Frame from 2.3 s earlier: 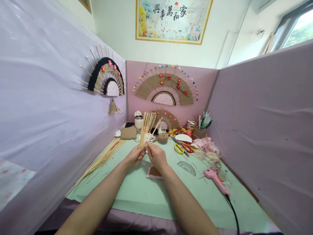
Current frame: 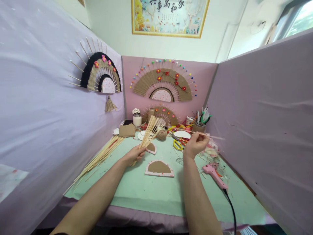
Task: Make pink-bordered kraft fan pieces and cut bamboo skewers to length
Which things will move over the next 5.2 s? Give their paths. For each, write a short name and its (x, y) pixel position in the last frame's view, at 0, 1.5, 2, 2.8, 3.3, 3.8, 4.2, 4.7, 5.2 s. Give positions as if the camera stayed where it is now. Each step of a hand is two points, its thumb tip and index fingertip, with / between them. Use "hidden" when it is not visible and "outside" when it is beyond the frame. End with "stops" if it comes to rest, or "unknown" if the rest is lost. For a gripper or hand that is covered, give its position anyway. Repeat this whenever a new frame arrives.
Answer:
bundle of bamboo skewers: (148, 135) (144, 133) (147, 133) (150, 136) (151, 137) (141, 137) (141, 137) (146, 137) (148, 136)
right hand: (197, 132)/(195, 132) (149, 128)/(148, 124) (151, 129)/(150, 127) (155, 128)/(154, 128) (193, 120)/(190, 118) (142, 151)/(138, 153) (143, 152)/(138, 150) (151, 132)/(149, 128) (154, 126)/(155, 128)

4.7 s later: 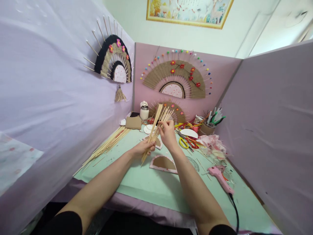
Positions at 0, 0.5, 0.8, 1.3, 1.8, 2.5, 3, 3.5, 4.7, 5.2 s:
bundle of bamboo skewers: (155, 131) (156, 130) (153, 133) (148, 137) (147, 134) (148, 127) (152, 124) (155, 122) stops
left hand: (156, 141)/(155, 144) (157, 142)/(155, 145) (155, 141)/(152, 143) (153, 140)/(150, 143) (152, 136)/(150, 140) (155, 141)/(152, 147) (156, 146)/(154, 148) (155, 144)/(154, 142) stops
right hand: (159, 126)/(158, 122) (163, 121)/(164, 123) (184, 109)/(185, 112) (151, 122)/(150, 124) (141, 132)/(140, 130) (141, 129)/(143, 126) (143, 127)/(145, 133) (145, 124)/(148, 133) (150, 129)/(149, 129) (151, 130)/(149, 130)

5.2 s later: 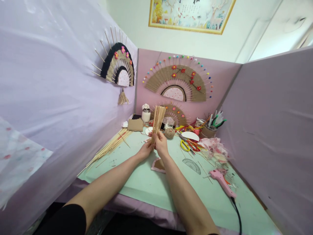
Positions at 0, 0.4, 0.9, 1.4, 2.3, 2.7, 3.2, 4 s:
right hand: (154, 133)/(151, 132) (156, 135)/(153, 135) (156, 135)/(154, 135) (157, 136)/(154, 134) (156, 137)/(155, 139) (157, 137)/(154, 138) (157, 137)/(154, 139) (157, 137)/(157, 140)

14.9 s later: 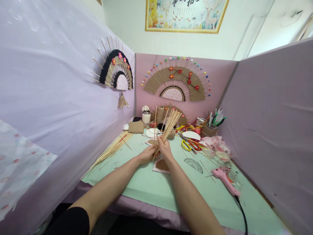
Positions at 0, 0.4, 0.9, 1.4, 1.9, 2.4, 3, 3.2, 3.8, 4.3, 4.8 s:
bundle of bamboo skewers: (165, 133) (170, 133) (168, 133) (167, 133) (167, 134) (167, 132) (147, 122) (147, 122) (156, 127) (161, 129) (164, 129)
large pink-bordered kraft semicircle: (162, 166) (162, 166) (162, 166) (162, 166) (162, 166) (162, 166) (166, 169) (171, 169) (179, 159) stops
left hand: (159, 145)/(158, 150) (154, 139)/(156, 144) unknown
right hand: (157, 137)/(158, 140) (165, 134)/(161, 142) (163, 135)/(158, 142) (162, 135)/(158, 143) (162, 135)/(158, 143) (161, 135)/(157, 142) (157, 158)/(157, 147) (166, 182)/(166, 164) (150, 140)/(156, 129) (156, 138)/(156, 137) (159, 135)/(158, 139)

